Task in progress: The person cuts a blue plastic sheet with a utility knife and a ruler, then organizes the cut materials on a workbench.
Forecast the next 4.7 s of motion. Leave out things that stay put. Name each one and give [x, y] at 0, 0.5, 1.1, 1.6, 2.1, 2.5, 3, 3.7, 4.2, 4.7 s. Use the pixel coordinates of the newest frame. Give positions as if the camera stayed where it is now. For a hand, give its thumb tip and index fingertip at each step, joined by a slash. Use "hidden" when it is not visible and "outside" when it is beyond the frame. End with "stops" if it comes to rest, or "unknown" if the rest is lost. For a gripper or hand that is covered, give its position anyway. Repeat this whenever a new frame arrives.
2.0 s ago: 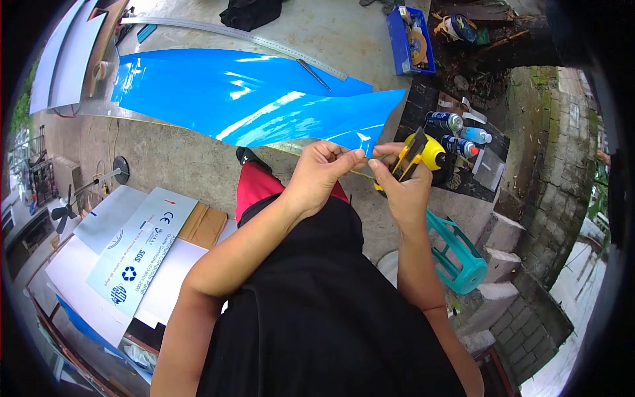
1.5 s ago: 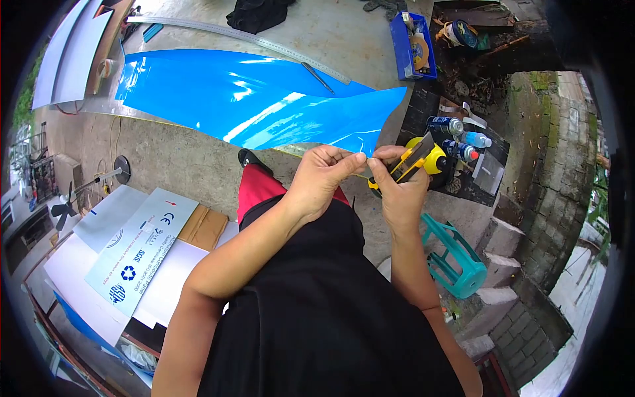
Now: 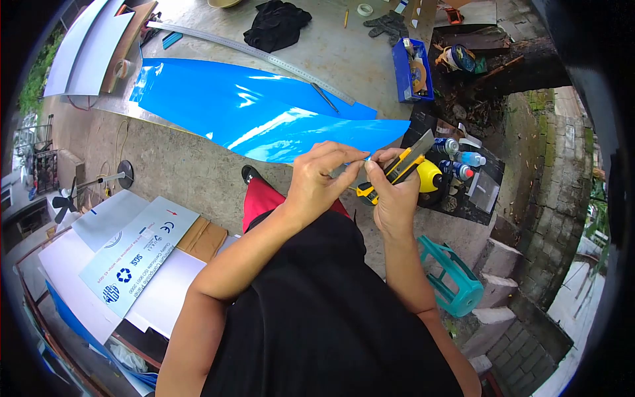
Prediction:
long glossy blue plastic sheet: [261, 113] [263, 113] [270, 113] [274, 114] [273, 112] [271, 112] [269, 114] [266, 115] stops
left hand: [357, 165]/[361, 153] [356, 165]/[362, 154] [359, 167]/[363, 158] [360, 168]/[363, 160] [359, 166]/[365, 156] [357, 165]/[363, 156] [355, 168]/[359, 159] [352, 165]/[351, 163] [347, 163]/[346, 162] [350, 171]/[353, 161]
right hand: [368, 166]/[381, 158] [368, 167]/[383, 157] [369, 166]/[387, 158] [369, 168]/[386, 158] [369, 166]/[387, 156] [368, 165]/[387, 155] [365, 166]/[384, 159] [356, 169]/[376, 163] [357, 172]/[376, 162] [363, 170]/[379, 161]

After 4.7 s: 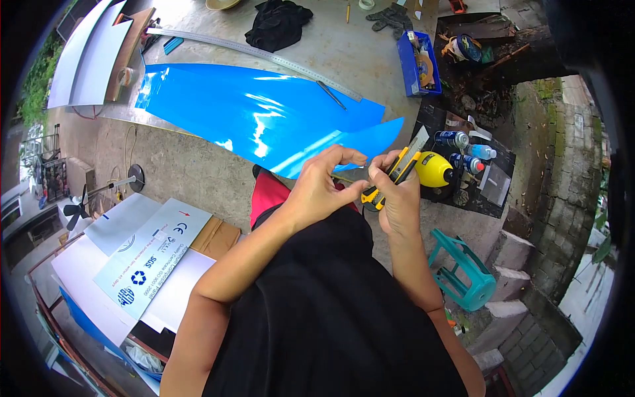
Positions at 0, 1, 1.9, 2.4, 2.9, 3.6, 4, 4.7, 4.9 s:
long glossy blue plastic sheet: [266, 119] [272, 126] [205, 126] [222, 127] [221, 128] [221, 131] [219, 131] [220, 128] [221, 126]
yellow and black utility knife: [398, 170] [392, 195] [336, 188] [376, 168] [376, 173] [366, 159] [366, 154] [381, 138] [376, 153]
left hand: [358, 173]/[361, 163] [345, 200]/[350, 191] [303, 166]/[303, 150] [339, 161]/[328, 138] [345, 159]/[331, 135] [342, 159]/[328, 134] [343, 158]/[322, 131] [337, 157]/[326, 134] [337, 156]/[326, 132]
right hand: [372, 171]/[387, 162] [380, 190]/[380, 186] [322, 186]/[317, 170] [360, 176]/[353, 161] [362, 180]/[356, 163] [355, 166]/[353, 153] [353, 162]/[353, 151] [359, 156]/[360, 149] [354, 164]/[354, 146]

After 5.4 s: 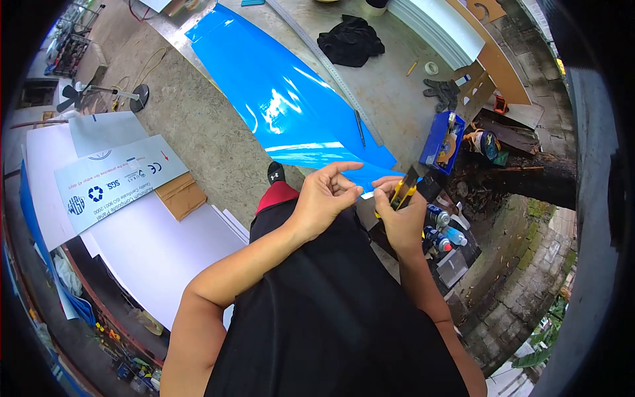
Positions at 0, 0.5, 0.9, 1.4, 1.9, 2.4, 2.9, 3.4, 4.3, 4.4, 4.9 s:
long glossy blue plastic sheet: [279, 107] [280, 111] [277, 112] [266, 112] [240, 114] [148, 212] [88, 274] [57, 187] hidden hidden hidden
yellow and black utility knife: [401, 192] [429, 192] [403, 166] [406, 118] hidden hidden hidden hidden hidden hidden hidden
left hand: [361, 191]/[360, 168] [346, 187]/[349, 175] [317, 208]/[317, 201] [310, 236]/[304, 205] [292, 271]/[292, 231] [197, 312]/[199, 288] [127, 218]/[156, 187] [59, 196]/[60, 184] unknown
right hand: [375, 193]/[379, 192] [403, 197]/[409, 182] [399, 167]/[403, 156] [403, 121]/[406, 114] [335, 163]/[335, 174] [222, 247]/[225, 214] [98, 247]/[99, 224] [100, 89]/[109, 74] [45, 148]/[47, 128] [25, 161]/[25, 140] unknown

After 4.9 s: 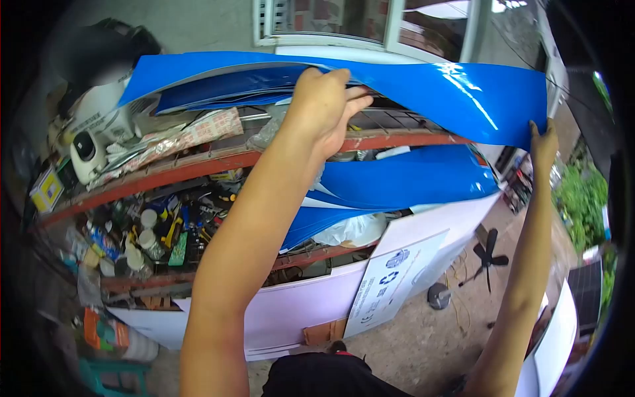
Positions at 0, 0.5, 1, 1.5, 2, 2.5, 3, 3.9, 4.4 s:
long glossy blue plastic sheet: [372, 77] [286, 69] [299, 70] stops
yellow and black utility knife: hidden hidden hidden hidden hidden hidden hidden [185, 262] [219, 287]
left hand: [349, 68]/[348, 72] [388, 61]/[384, 68] [331, 314]/[334, 304] [118, 313]/[121, 315] [102, 313]/[76, 300] [154, 227]/[153, 224] [166, 220]/[167, 220] [178, 250]/[200, 241] [209, 282]/[229, 275]
right hand: [533, 120]/[544, 116] [486, 76]/[493, 64] [427, 226]/[427, 219] [230, 301]/[223, 294] [203, 313]/[201, 308] [198, 325]/[196, 320] [208, 326]/[207, 320] [213, 310]/[213, 304] [220, 310]/[218, 307]

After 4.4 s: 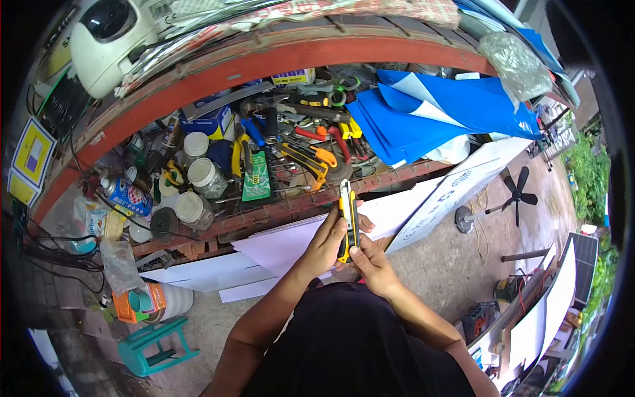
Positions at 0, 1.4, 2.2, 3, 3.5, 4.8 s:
yellow and black utility knife: [347, 220] [373, 236] [377, 252] [374, 249] [372, 251] [365, 250]
left hand: [343, 217]/[361, 201] [371, 236]/[383, 229] [376, 251]/[386, 247] [373, 253]/[376, 245] [370, 253]/[374, 250] [365, 251]/[374, 247]
right hand: [351, 250]/[340, 247] [382, 256]/[385, 249] [401, 223]/[395, 224] [396, 226]/[392, 227] [401, 223]/[396, 227] [393, 224]/[387, 223]

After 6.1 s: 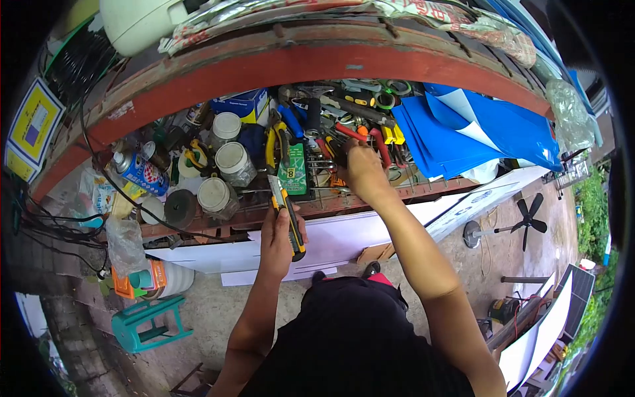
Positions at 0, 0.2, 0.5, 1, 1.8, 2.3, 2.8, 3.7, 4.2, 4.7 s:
yellow and black utility knife: [288, 217] [286, 208] [338, 181] [390, 176] [416, 188] [414, 195] [417, 206] [412, 204] [410, 201] [406, 202]
yellow and black utility knife: [337, 155] [360, 164] [384, 204] [421, 211] [437, 218] [433, 224] [435, 229] [434, 236] stops
left hand: [283, 208]/[297, 210] [304, 207]/[299, 200] [365, 193]/[351, 168] [413, 193]/[407, 175] [435, 204]/[432, 187] [431, 208]/[427, 197] [434, 221]/[431, 205] [433, 218]/[429, 198] [434, 218]/[429, 201] [429, 215]/[425, 200]
right hand: [344, 169]/[350, 148] [360, 172]/[362, 161] [392, 215]/[384, 199] [422, 222]/[420, 215] [439, 219]/[426, 223] [425, 244]/[419, 224] [437, 240]/[424, 234] [437, 246]/[424, 242] [437, 245]/[422, 241] [437, 239]/[416, 243]

